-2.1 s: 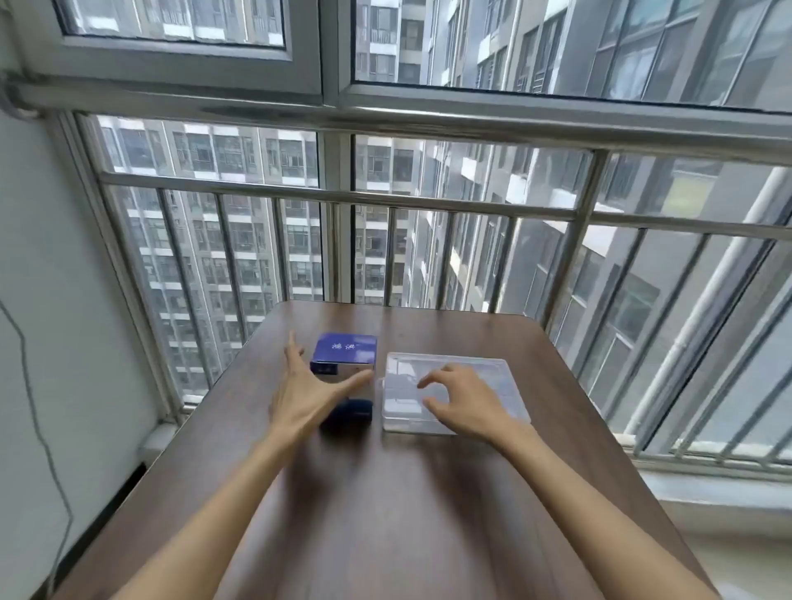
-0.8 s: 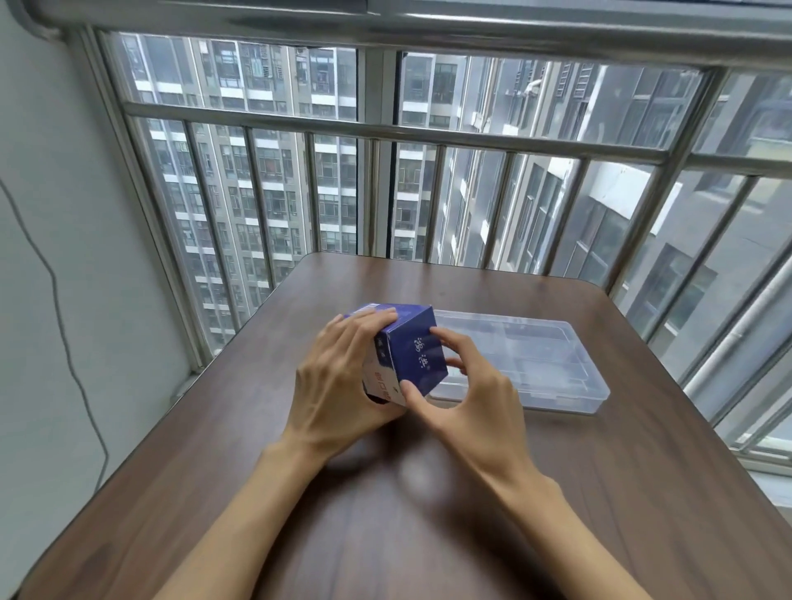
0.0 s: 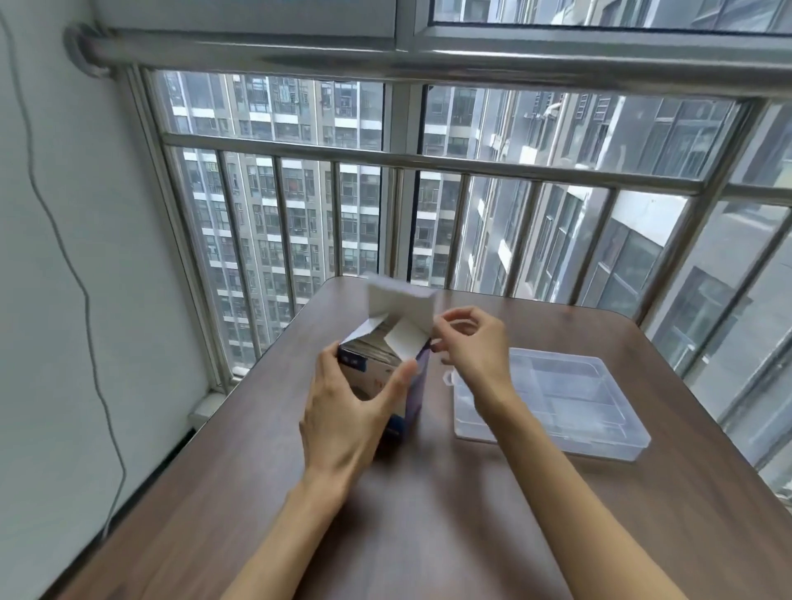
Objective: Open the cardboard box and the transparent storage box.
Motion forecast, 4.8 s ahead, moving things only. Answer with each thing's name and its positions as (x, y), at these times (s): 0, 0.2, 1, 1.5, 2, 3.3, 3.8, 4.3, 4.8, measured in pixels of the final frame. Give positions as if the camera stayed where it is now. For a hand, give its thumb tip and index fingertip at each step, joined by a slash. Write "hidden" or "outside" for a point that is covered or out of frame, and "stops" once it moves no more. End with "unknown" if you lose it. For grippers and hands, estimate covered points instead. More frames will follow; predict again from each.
blue and white cardboard box: (387, 369) (384, 372) (398, 375) (408, 366) (471, 363) (488, 357) stops
transparent plastic storage box: (547, 402) (547, 402) (547, 402) (567, 418) (574, 487) (544, 474) (549, 482) (675, 593) (637, 546)
left hand: (420, 369)/(356, 342) (375, 335)/(340, 331) (358, 323)/(388, 309) (375, 287)/(372, 294) (430, 298)/(421, 299) (473, 557)/(471, 526) (441, 507)/(457, 549) (570, 422)/(541, 379) (545, 385)/(549, 356)
right hand: (433, 315)/(440, 321) (433, 313)/(433, 316) (460, 353)/(446, 342) (532, 413)/(533, 377) (532, 495)/(521, 425) (615, 488)/(598, 531) (616, 493)/(603, 538) (774, 450)/(717, 474) (606, 490)/(606, 453)

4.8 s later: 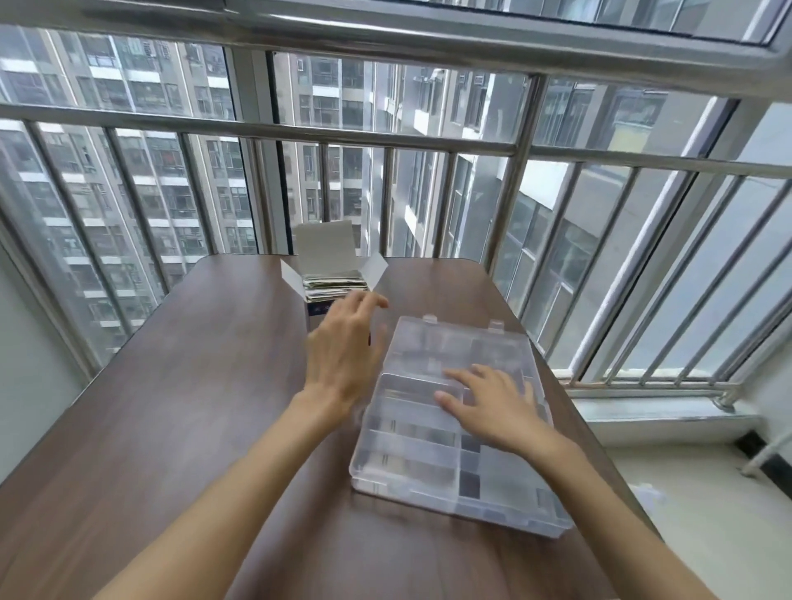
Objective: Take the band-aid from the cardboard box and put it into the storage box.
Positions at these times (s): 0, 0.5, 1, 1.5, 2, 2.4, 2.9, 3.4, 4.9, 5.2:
blue and white cardboard box: (334, 297) (334, 297) (334, 297) (297, 339) (304, 340) (289, 328) (271, 321) stops
transparent plastic storage box: (455, 427) (430, 368) (411, 366) stops
bunch of wrapped band-aids: hidden hidden hidden (294, 295) (294, 278) (332, 234) (403, 305) (370, 343) (336, 338) (329, 338)
single wrapped band-aid: hidden hidden hidden hidden hidden hidden hidden (385, 319) (386, 366) (386, 366)
left hand: (383, 322)/(385, 299) (317, 323)/(320, 318) (289, 308)/(279, 297) (277, 302)/(270, 281) (283, 308)/(266, 279) (273, 300)/(246, 270) (336, 296)/(333, 305) (373, 331)/(383, 325) (340, 323)/(339, 319) (331, 322)/(329, 319)
right hand: (436, 394)/(442, 368) (411, 336)/(403, 327) (297, 290)/(295, 287) (302, 309)/(306, 304) (312, 270)/(317, 272) (340, 241)/(335, 243) (407, 310)/(395, 304) (392, 323)/(388, 343) (382, 315)/(380, 312) (387, 347)/(373, 348)

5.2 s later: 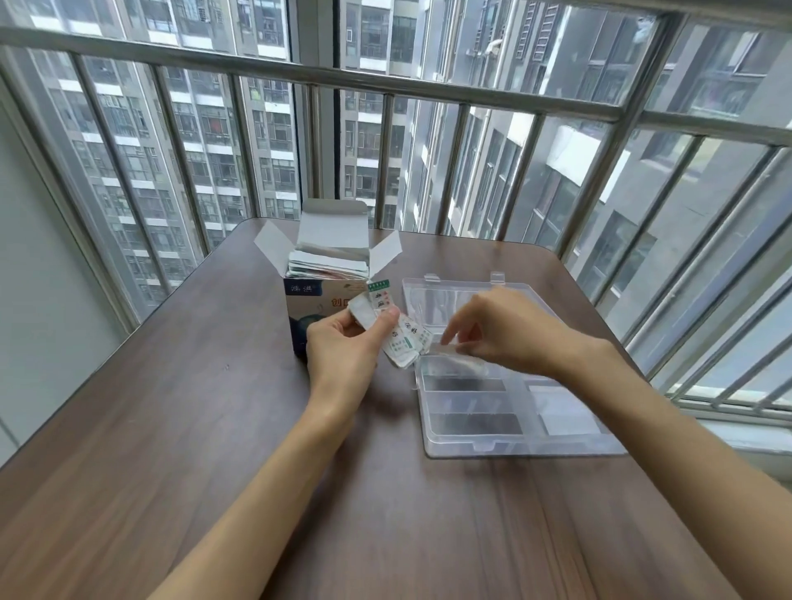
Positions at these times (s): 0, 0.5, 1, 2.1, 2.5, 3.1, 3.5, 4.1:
bunch of wrapped band-aids: (390, 324) (396, 326) (393, 325) (426, 324) (427, 327) (392, 296) (390, 294) (442, 331)
single wrapped band-aid: hidden (425, 337) (459, 348) (460, 366) (460, 366) hidden hidden hidden
single wrapped band-aid: hidden hidden hidden (448, 302) (452, 301) (451, 359) stops
left hand: (395, 306)/(391, 302) (416, 306)/(412, 305) (392, 314)/(401, 308) (428, 314)/(425, 308) (425, 318)/(425, 312) (391, 289)/(387, 281) (387, 289)/(387, 284) (436, 320)/(443, 318)
right hand: (456, 342)/(438, 341) (414, 325)/(417, 324) (472, 339)/(457, 331) (466, 312)/(444, 315) (472, 306)/(469, 289) (457, 350)/(457, 345) (439, 305)/(450, 309) (464, 334)/(455, 328)

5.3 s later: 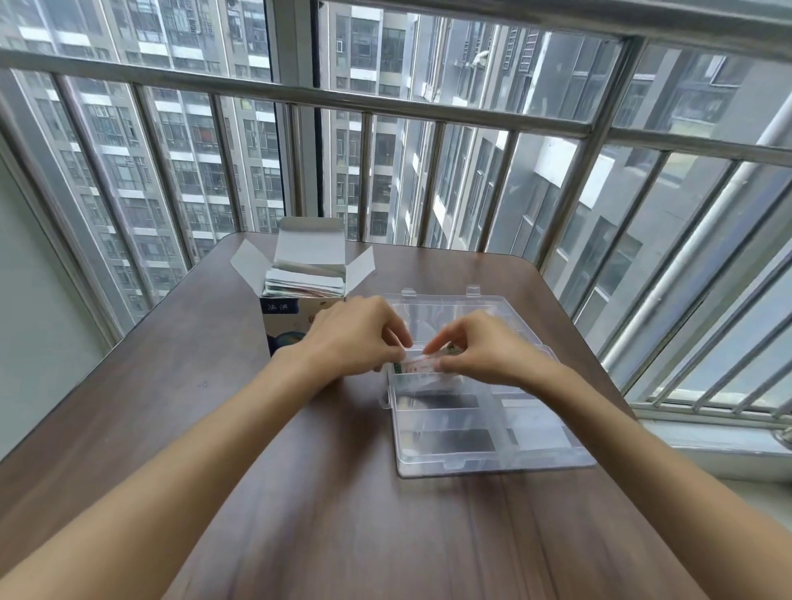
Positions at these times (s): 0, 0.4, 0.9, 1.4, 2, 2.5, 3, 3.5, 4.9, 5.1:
transparent plastic storage box: (484, 391) (484, 391) (484, 391) (484, 391) (484, 391) (484, 391) (484, 391) (484, 391) (448, 357) (444, 354)
bunch of wrapped band-aids: (421, 365) (425, 373) (430, 376) (430, 375) (425, 378) (393, 342) stops
bunch of wrapped band-aids: hidden hidden hidden hidden hidden hidden (293, 286) (304, 254) (445, 305) (429, 321)
left hand: (407, 349)/(411, 347) (408, 335)/(410, 334) (413, 353)/(406, 356) (405, 360)/(398, 353) (399, 359)/(405, 353) (333, 256)/(333, 266) (260, 279)/(282, 266) (298, 287)/(250, 246) (385, 316)/(389, 318) (391, 321)/(398, 327)
right hand: (431, 361)/(420, 351) (433, 358)/(430, 351) (429, 358)/(430, 361) (462, 367)/(475, 371) (437, 363)/(450, 354) (406, 249)/(404, 252) (311, 293)/(320, 297) (322, 248)/(313, 242) (454, 309)/(450, 291) (434, 326)/(436, 301)

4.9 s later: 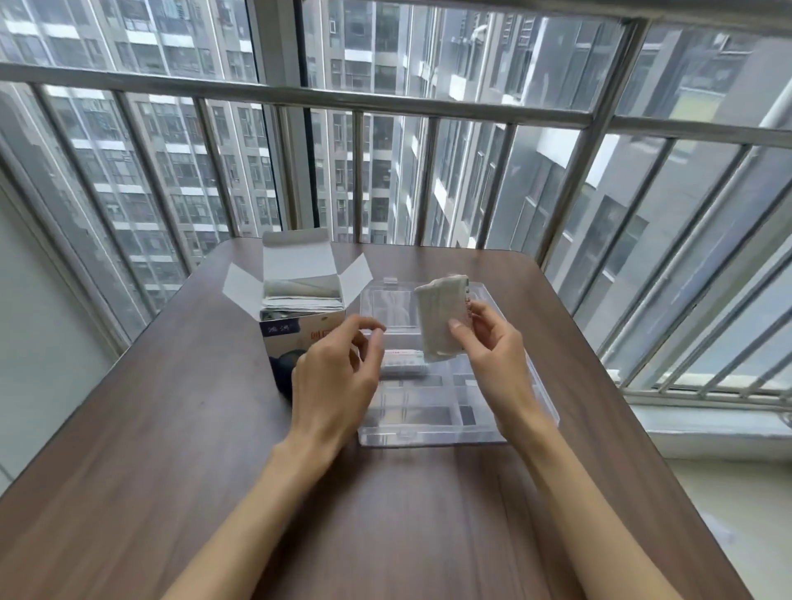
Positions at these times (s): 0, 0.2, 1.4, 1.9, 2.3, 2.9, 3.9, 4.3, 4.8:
blue and white cardboard box: (304, 332) (304, 332) (273, 299) stops
transparent plastic storage box: (445, 371) (442, 371) (425, 368) stops
bunch of wrapped band-aids: (442, 317) (425, 336) (386, 323) (380, 308) (373, 312) (379, 321) (359, 324) (362, 321) (349, 304)
single wrapped band-aid: hidden hidden hidden hidden hidden (403, 308) (377, 293) (382, 324) (406, 340)
left hand: (380, 332)/(384, 334) (386, 338)/(393, 344) (344, 283)/(361, 293) (381, 297)/(406, 300) (364, 301)/(393, 303) (396, 309)/(398, 296) (363, 302)/(389, 306) (375, 328)/(390, 318) (356, 304)/(368, 295)
right hand: (451, 321)/(447, 302) (431, 341)/(432, 316) (393, 321)/(395, 311) (392, 303)/(395, 303) (381, 320)/(388, 316) (400, 307)/(395, 306) (399, 299)/(390, 286) (399, 320)/(373, 310) (416, 343)/(397, 332)

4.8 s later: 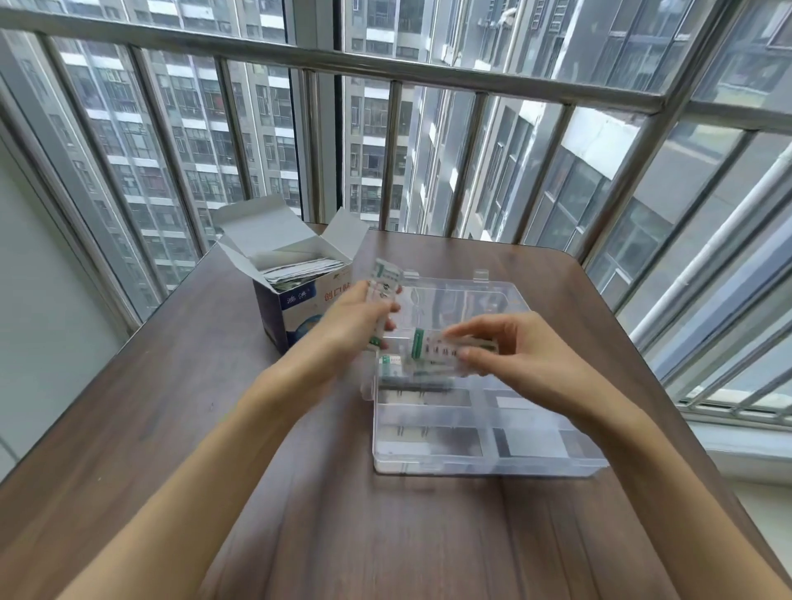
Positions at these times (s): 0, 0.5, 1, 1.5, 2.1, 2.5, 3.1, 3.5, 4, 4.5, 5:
bunch of wrapped band-aids: (382, 301) (380, 300) (377, 292) (412, 301) (426, 295) (430, 352) (427, 390) (424, 401) (424, 400) (417, 401) (412, 406)
single wrapped band-aid: (450, 349) (414, 400) (422, 405) (422, 405) (422, 405) (422, 405) hidden hidden hidden hidden hidden
left hand: (390, 301)/(404, 291) (389, 298)/(404, 285) (384, 288)/(406, 280) (404, 283)/(423, 283) (411, 275)/(425, 278) (383, 289)/(395, 308) (412, 344)/(412, 346) (415, 388)/(419, 384) (412, 388)/(418, 383) (407, 381)/(413, 383) (324, 223)/(317, 242)
right hand: (458, 351)/(437, 337) (415, 382)/(402, 380) (415, 306)/(415, 317) (424, 315)/(424, 313) (437, 314)/(427, 308) (450, 353)/(434, 346) (437, 390)/(422, 382) (438, 375)/(430, 377) (452, 382)/(462, 382) (422, 393)/(429, 385) (374, 244)/(369, 239)

